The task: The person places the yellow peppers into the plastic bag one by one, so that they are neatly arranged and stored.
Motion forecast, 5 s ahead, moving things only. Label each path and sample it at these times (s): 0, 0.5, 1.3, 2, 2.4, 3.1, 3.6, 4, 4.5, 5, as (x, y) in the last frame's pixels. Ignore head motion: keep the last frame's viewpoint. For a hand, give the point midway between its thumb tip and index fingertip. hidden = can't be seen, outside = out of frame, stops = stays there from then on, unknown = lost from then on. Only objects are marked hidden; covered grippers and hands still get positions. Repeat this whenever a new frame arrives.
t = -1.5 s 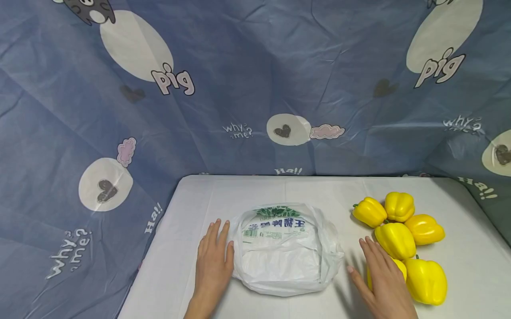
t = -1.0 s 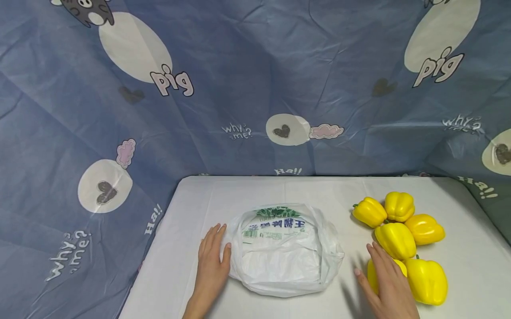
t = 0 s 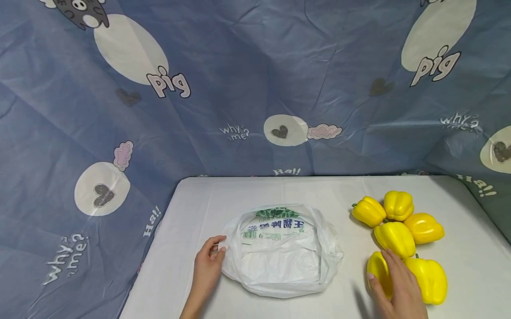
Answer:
yellow bell pepper: (383, 272) (384, 272) (384, 272) (379, 272) (377, 272) (374, 271) (374, 269) (371, 265) (368, 259) (361, 252)
right hand: (369, 260) (377, 264) (382, 266) (375, 264) (373, 263) (373, 263) (373, 262) (371, 258) (367, 251) (360, 246)

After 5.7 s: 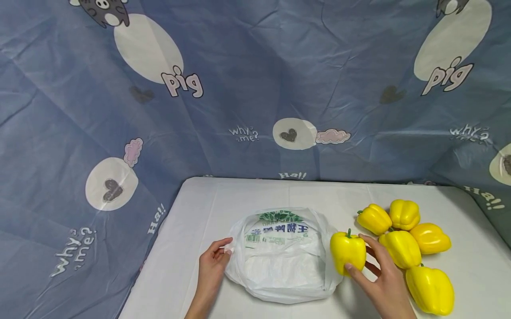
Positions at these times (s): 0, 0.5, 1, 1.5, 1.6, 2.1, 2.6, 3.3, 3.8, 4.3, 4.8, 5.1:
yellow bell pepper: (348, 253) (335, 250) (328, 248) (317, 246) (315, 246) (308, 244) (298, 242) (291, 238) (282, 236) (276, 231) (271, 231) (269, 231)
right hand: (345, 247) (332, 244) (325, 241) (314, 241) (312, 241) (304, 239) (294, 237) (287, 233) (278, 230) (273, 225) (267, 224) (264, 225)

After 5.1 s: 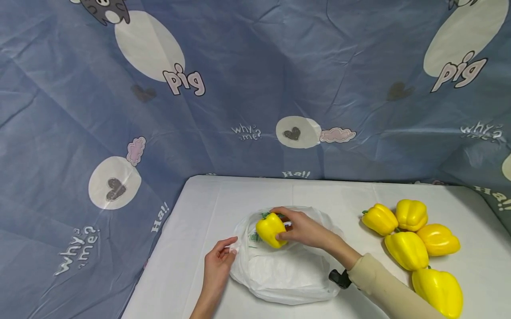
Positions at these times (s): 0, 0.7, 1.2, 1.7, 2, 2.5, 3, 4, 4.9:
yellow bell pepper: (271, 230) (266, 233) (264, 233) stops
right hand: (267, 225) (263, 226) (260, 226) (260, 224) (260, 223) (261, 222) (264, 223) (276, 224) (287, 231)

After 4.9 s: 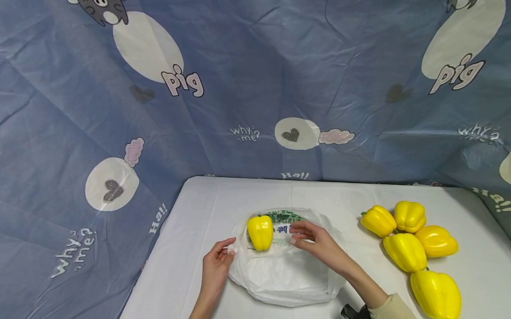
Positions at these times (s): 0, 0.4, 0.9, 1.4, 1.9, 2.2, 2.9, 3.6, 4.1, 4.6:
right hand: (285, 233) (290, 236) (298, 240) (311, 243) (323, 246) (327, 250) (349, 252) (380, 260) (405, 265) (427, 272)

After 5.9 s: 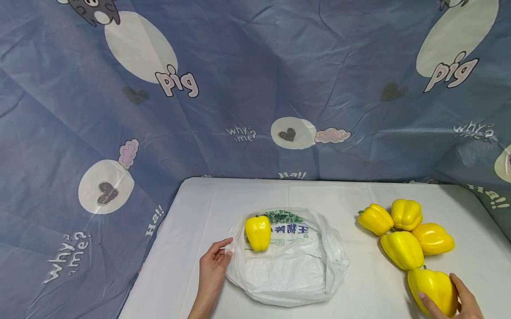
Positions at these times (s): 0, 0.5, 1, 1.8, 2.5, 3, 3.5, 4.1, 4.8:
yellow bell pepper: (433, 292) (432, 293) (432, 294) (424, 285) (414, 279) (405, 275) (397, 270) (385, 263) (369, 258)

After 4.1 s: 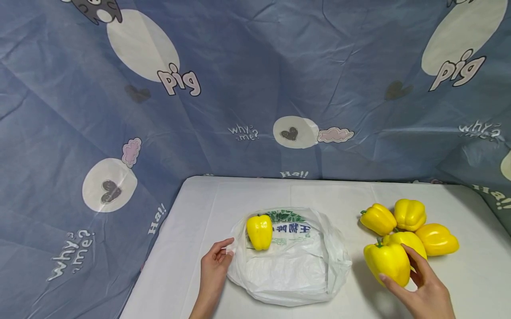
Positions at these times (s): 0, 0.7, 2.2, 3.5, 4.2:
yellow bell pepper: (387, 264) (372, 258) (344, 252) (327, 247) (317, 243)
right hand: (386, 256) (366, 252) (338, 245) (319, 241) (309, 236)

